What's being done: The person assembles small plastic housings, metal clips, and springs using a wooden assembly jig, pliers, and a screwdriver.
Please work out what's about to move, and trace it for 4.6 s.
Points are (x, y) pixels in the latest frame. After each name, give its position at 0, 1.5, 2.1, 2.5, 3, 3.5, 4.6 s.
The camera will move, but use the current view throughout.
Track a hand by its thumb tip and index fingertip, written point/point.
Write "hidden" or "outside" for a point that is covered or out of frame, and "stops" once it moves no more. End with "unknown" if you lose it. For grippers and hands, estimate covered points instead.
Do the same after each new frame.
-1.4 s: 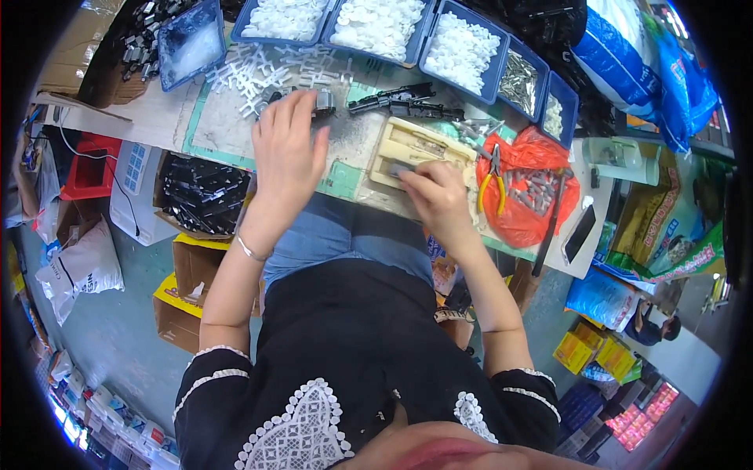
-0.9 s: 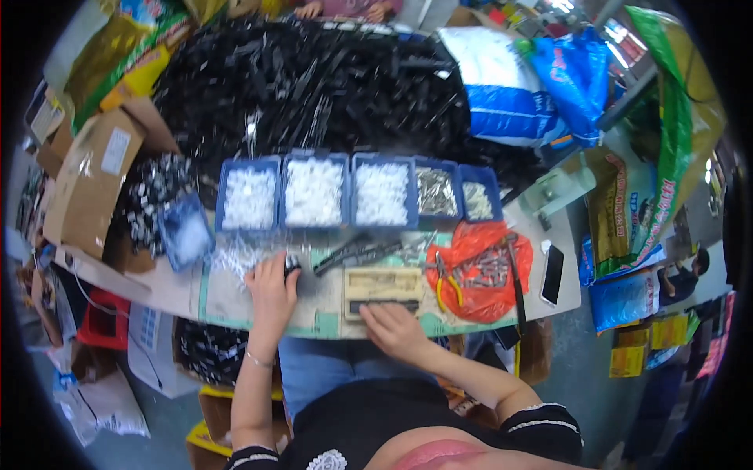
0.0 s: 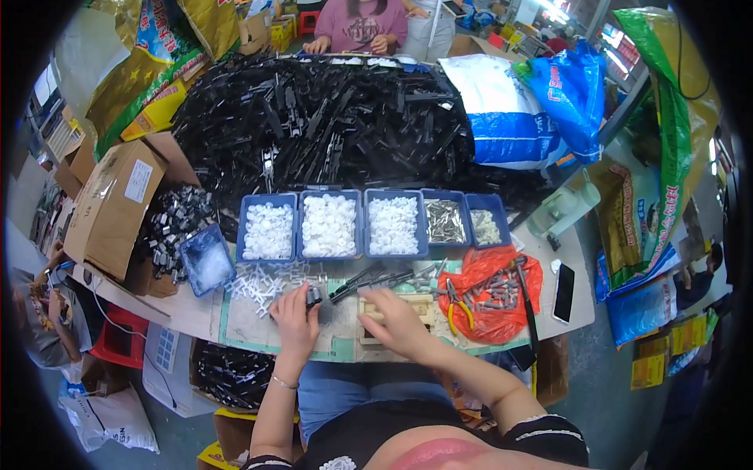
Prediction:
small silver motor: (313, 295) (375, 333) stops
small white plastic gear: hidden hidden hidden hidden hidden (383, 238) (400, 323)
thin metal axle pin: hidden hidden hidden hidden hidden (439, 227) (405, 323)
left hand: (316, 308)/(306, 284) (372, 346)/(373, 337) (384, 324)/(379, 313) (406, 228)/(405, 223) (403, 215)/(404, 212) (381, 239)/(383, 236) (393, 330)/(395, 321)
right hand: (361, 318)/(360, 297) (413, 342)/(415, 334) (429, 306)/(431, 298) (439, 230)/(440, 225) (439, 228)/(440, 228) (437, 234)/(439, 222) (408, 328)/(408, 320)

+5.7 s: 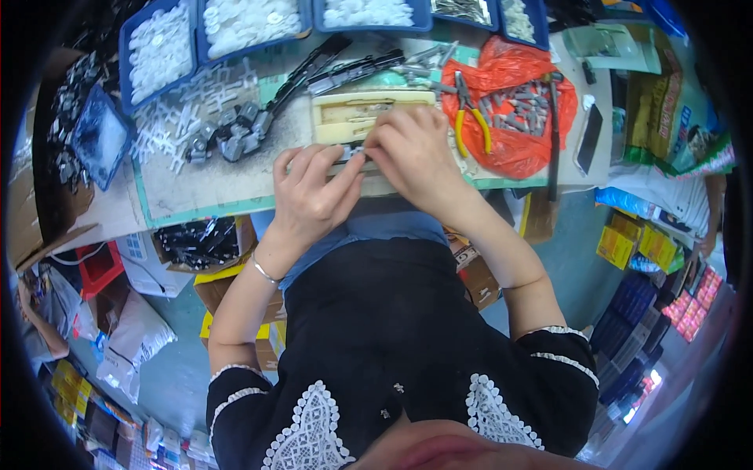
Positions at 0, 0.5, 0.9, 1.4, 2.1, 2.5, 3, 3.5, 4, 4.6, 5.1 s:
small white plastic gear: (359, 150) (349, 153) (343, 153) (361, 149) stops
small white plastic gear: hidden hidden hidden hidden hidden hidden hidden hidden (322, 32) (388, 116) (393, 154)
thin metal axle pin: hidden hidden hidden hidden hidden hidden hidden hidden (455, 4) (400, 123) (399, 152)
left hand: (355, 179)/(362, 160) (340, 173)/(349, 159) (333, 172)/(343, 158) (348, 170)/(360, 154) (352, 177)/(361, 159) (372, 171)/(365, 164) (274, 21)/(268, 14) (280, 11)/(276, 16) (314, 35)/(316, 39) (376, 126)/(375, 123) (386, 168)/(379, 152)
right hand: (375, 155)/(376, 145) (574, 146)/(674, 157) (698, 302)/(706, 350) (403, 156)/(406, 138) (374, 151)/(378, 145) (449, 35)/(456, 29) outside outside outside (406, 131)/(428, 130) (405, 162)/(410, 150)

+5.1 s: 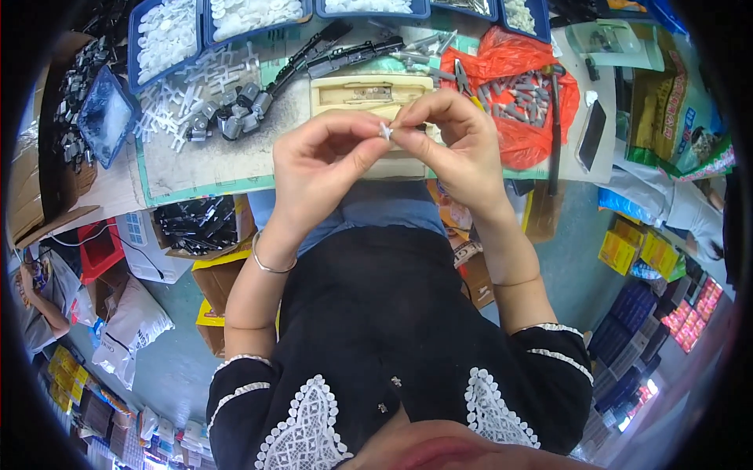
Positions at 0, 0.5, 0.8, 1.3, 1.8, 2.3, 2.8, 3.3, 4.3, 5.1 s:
small white plastic gear: (386, 130) (374, 138) (368, 133) stops
small white plastic gear: hidden hidden hidden hidden hidden hidden hidden hidden (386, 135) (380, 162)
thin metal axle pin: hidden hidden hidden hidden hidden hidden hidden (452, 5) (391, 138) (391, 161)
left hand: (378, 143)/(372, 127) (369, 173)/(365, 159) (371, 177)/(369, 151) (372, 177)/(371, 145) (344, 141)/(331, 139) (171, 28)/(164, 28) (167, 22)/(163, 26) (161, 24)/(155, 30) (377, 145)/(373, 137) (385, 182)/(368, 162)
right hand: (398, 138)/(403, 126) (385, 149)/(386, 142) (381, 144)/(381, 136) (388, 146)/(385, 133) outside outside outside outside (396, 137)/(404, 123) (398, 171)/(399, 161)

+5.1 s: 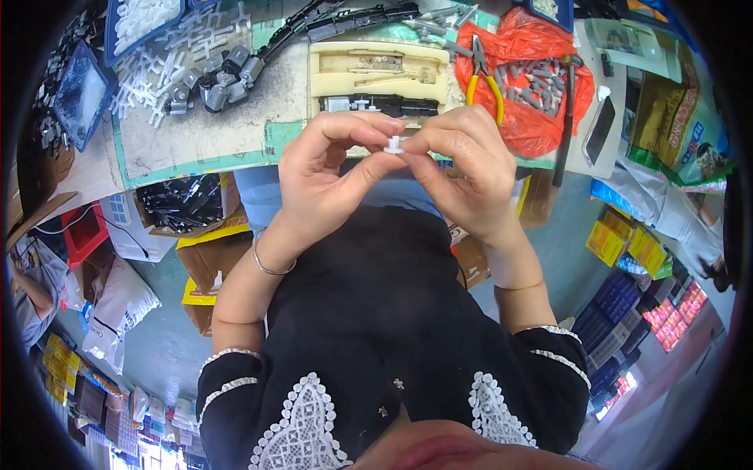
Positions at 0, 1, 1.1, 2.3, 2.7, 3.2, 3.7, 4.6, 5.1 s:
small white plastic gear: (394, 146) (378, 112) (377, 111) (382, 107) stops
white plastic plunger: hidden hidden hidden hidden hidden hidden (182, 69) (98, 103) (256, 70)
gray plastic cylinder: hidden hidden hidden hidden hidden (477, 30) (393, 9) (465, 24) (366, 70)
left hand: (393, 167)/(377, 143) (362, 135)/(369, 115) (361, 135)/(368, 116) (365, 156)/(381, 123) (273, 81)/(277, 47) (251, 28)/(248, 27) (170, 87)/(166, 69) (90, 99)/(91, 95) (218, 82)/(219, 60)
right hand: (408, 154)/(413, 144) (398, 114)/(404, 110) (399, 114)/(405, 110) (468, 54)/(463, 27) (473, 39)/(462, 22) (478, 37)/(477, 27) (400, 19)/(397, 5) (464, 44)/(466, 17) (373, 112)/(375, 49)

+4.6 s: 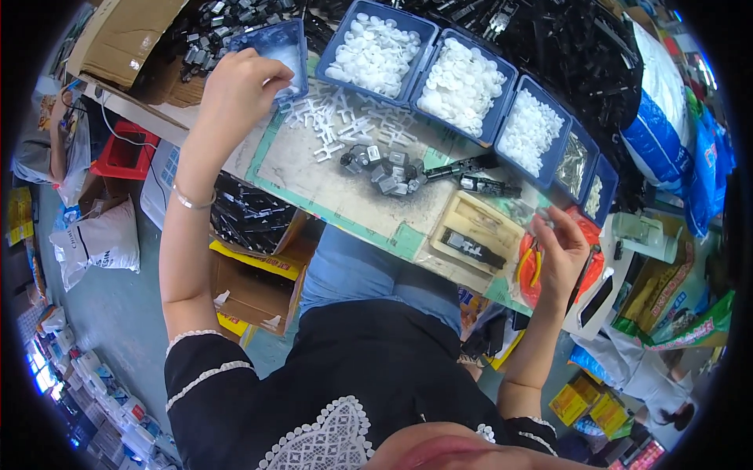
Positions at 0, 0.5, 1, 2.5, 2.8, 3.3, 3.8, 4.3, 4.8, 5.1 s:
white plastic plunger: (286, 92) (467, 209) (319, 91) (502, 250) (485, 269) (491, 254) (481, 250) stops
gray plastic cylinder: (544, 215) (502, 236) (514, 241) (509, 254) (490, 273) (493, 259) (482, 254) (484, 255) (491, 257) (491, 257)
left hand: (283, 81)/(285, 78) (439, 196)/(442, 180) (310, 102)/(312, 89) (477, 234)/(479, 222) (461, 268)/(467, 257) (455, 264)/(471, 251) (452, 258)/(468, 250) (455, 258)/(469, 247) (431, 171)/(438, 163) (448, 189)/(460, 185)
right hand: (538, 228)/(546, 211) (494, 260)/(514, 229) (504, 264)/(520, 238) (500, 273)/(514, 249) (485, 293)/(498, 274) (491, 278)/(502, 263) (484, 272)/(493, 258) (488, 273)/(496, 262) (510, 258)/(517, 250) (504, 237)/(516, 220)

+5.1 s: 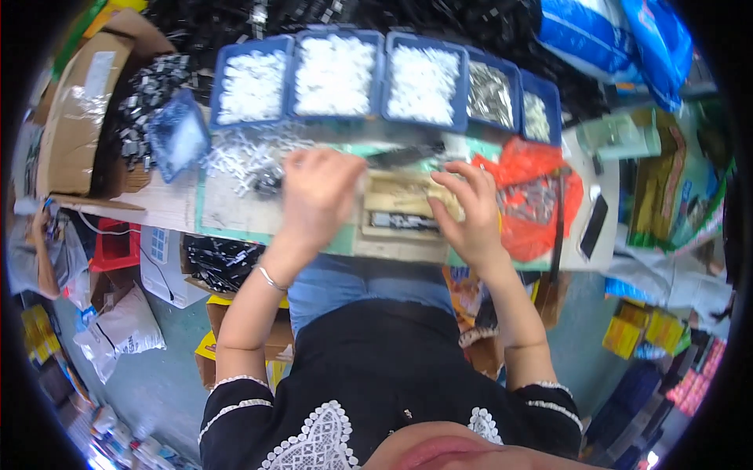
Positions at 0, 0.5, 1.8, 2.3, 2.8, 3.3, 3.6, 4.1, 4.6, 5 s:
black plastic housing cover: hidden hidden (420, 233) (427, 244) (424, 225) (427, 223) (427, 223) (422, 224) (424, 226) (402, 222)
small yellow-tipped hammer: (558, 223) (558, 223) (558, 223) (558, 223) (562, 212) (574, 229) (501, 244) (466, 246) (478, 235) (436, 216)
left hand: (352, 176)/(359, 168) (238, 38)/(230, 30) (395, 255)/(392, 219) (387, 257)/(399, 235) (399, 233)/(409, 216) (399, 235)/(408, 219) (401, 233)/(409, 216) (398, 233)/(409, 215) (402, 236)/(412, 214) (406, 270)/(406, 266)
right hand: (434, 200)/(433, 177) (415, 181)/(412, 151) (460, 247)/(454, 232) (471, 253)/(479, 224) (559, 185)/(568, 179) (569, 214)/(569, 197) (483, 237)/(483, 224) (458, 245)/(460, 222) (472, 231)/(471, 223) (426, 223)/(426, 200)

